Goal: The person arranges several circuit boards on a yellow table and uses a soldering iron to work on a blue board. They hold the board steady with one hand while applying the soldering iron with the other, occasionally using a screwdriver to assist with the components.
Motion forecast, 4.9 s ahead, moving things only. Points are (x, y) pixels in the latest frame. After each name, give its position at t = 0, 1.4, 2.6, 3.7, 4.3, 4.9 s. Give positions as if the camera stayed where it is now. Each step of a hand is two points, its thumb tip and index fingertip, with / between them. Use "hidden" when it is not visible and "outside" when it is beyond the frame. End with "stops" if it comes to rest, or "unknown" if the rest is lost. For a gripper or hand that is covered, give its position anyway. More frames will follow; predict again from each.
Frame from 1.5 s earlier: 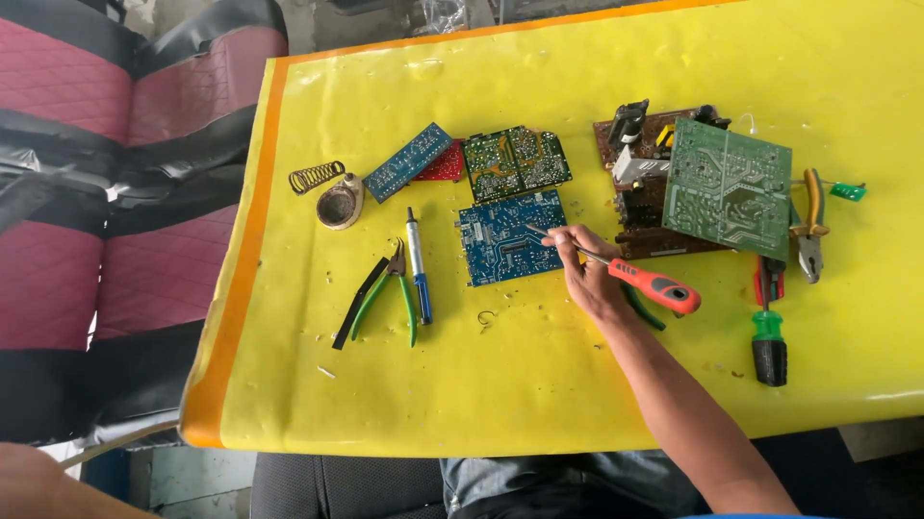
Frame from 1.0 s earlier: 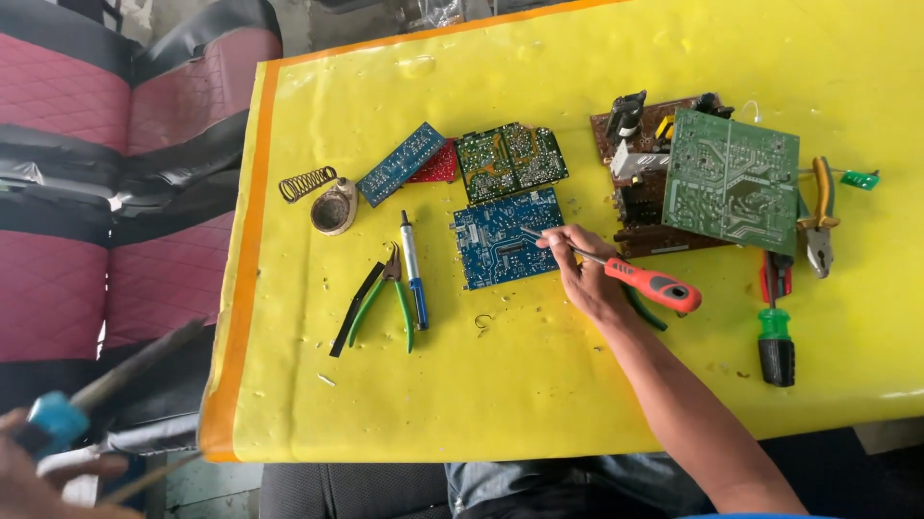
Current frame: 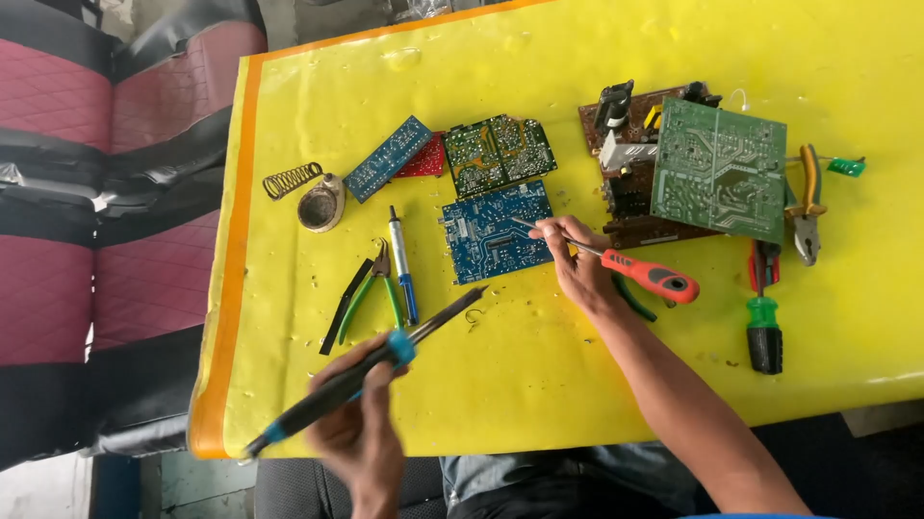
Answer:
red-handled screwdriver: (622, 264) (595, 277) (597, 279) (612, 268) (593, 283) (598, 281)
black and blue soldering iron: (368, 369) (447, 295) (422, 300) (426, 301) (429, 300) (434, 299)
left hand: (376, 369)/(358, 355) (466, 284)/(447, 281) (433, 288)/(421, 288) (436, 290)/(424, 291) (441, 288)/(427, 289) (446, 286)/(433, 285)

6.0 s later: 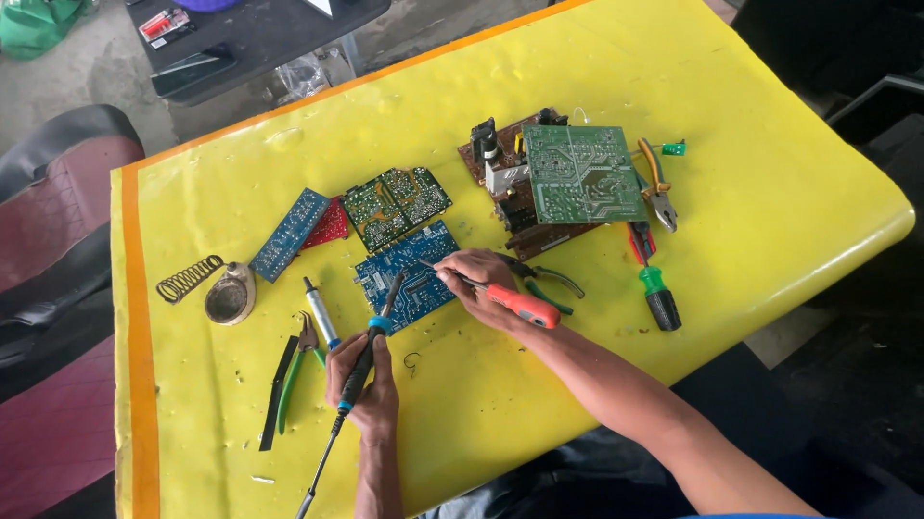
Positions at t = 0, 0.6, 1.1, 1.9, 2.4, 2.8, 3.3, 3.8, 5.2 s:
left hand: (378, 340)/(366, 341) (362, 350)/(356, 350) (371, 344)/(360, 345) stops

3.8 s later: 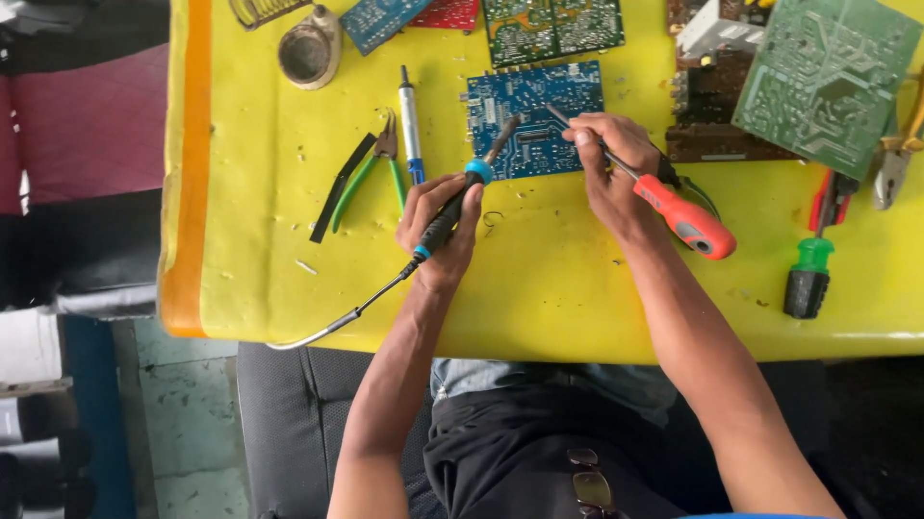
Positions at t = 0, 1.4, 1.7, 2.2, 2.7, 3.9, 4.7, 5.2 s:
left hand: (479, 187)/(464, 181) (474, 180)/(460, 176) (476, 181)/(463, 175) (476, 181)/(461, 174) (479, 180)/(466, 174) (450, 190)/(444, 191) stops
right hand: (584, 129)/(570, 125) (592, 123)/(582, 120) (596, 121)/(586, 117) (599, 121)/(587, 118) (590, 125)/(579, 121) (603, 120)/(592, 119) stops

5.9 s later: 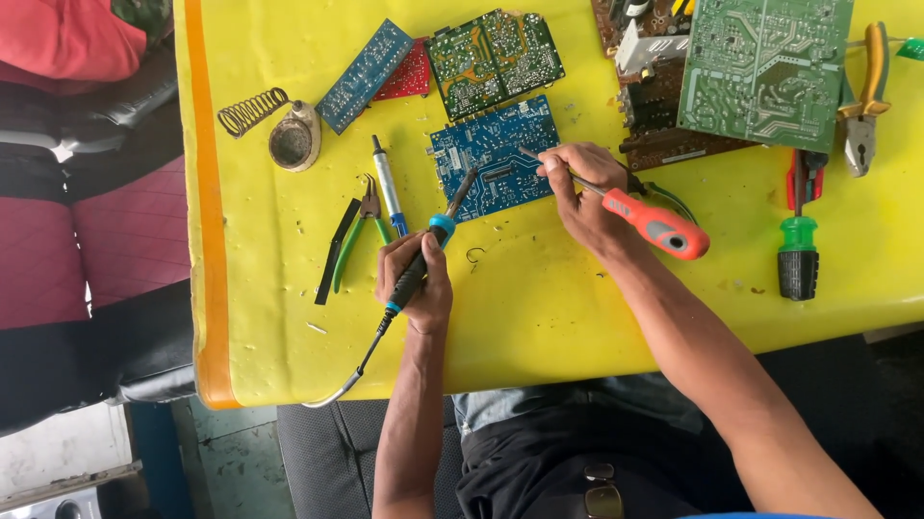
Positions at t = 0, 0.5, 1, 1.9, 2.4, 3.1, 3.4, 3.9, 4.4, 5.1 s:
red-handled screwdriver: (624, 206) (616, 211) (612, 213) (616, 214) (613, 209) (613, 211) (610, 212) (604, 211) (604, 209) (610, 207)
black and blue soldering iron: (427, 249) (430, 250) (431, 250) (430, 251) (426, 249) (423, 245) (424, 245) (418, 232) (426, 215) (426, 226)
left hand: (427, 238)/(424, 242) (428, 239)/(425, 242) (432, 239)/(427, 240) (433, 239)/(427, 240) (428, 238)/(422, 240) (424, 233)/(417, 234) (429, 232)/(422, 232) (425, 219)/(418, 218) (430, 199)/(424, 201) (429, 212)/(423, 212)

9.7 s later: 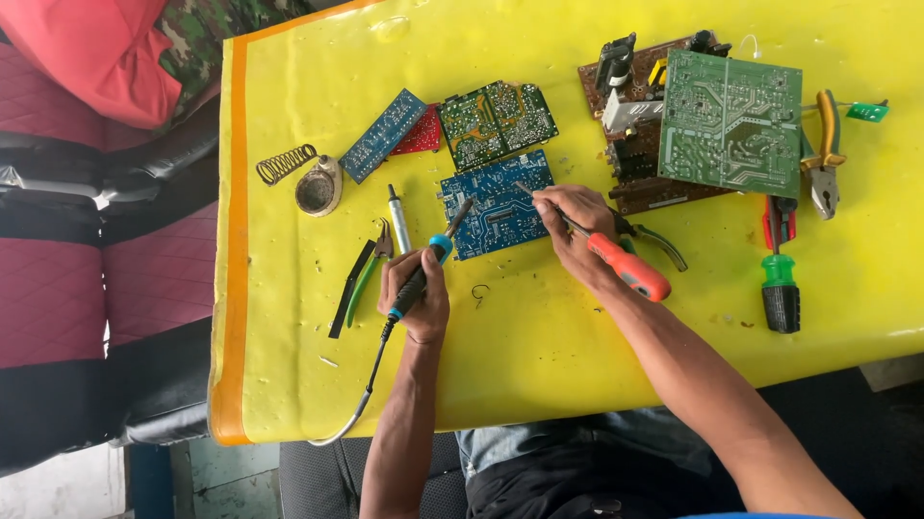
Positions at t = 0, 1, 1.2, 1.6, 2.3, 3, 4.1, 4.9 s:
left hand: (428, 253)/(426, 257) (404, 262)/(409, 268) (404, 260)/(409, 268) (407, 258)/(410, 263) (410, 255)/(411, 262) (414, 255)/(417, 261) (419, 254)/(420, 259) (428, 260)/(430, 263)

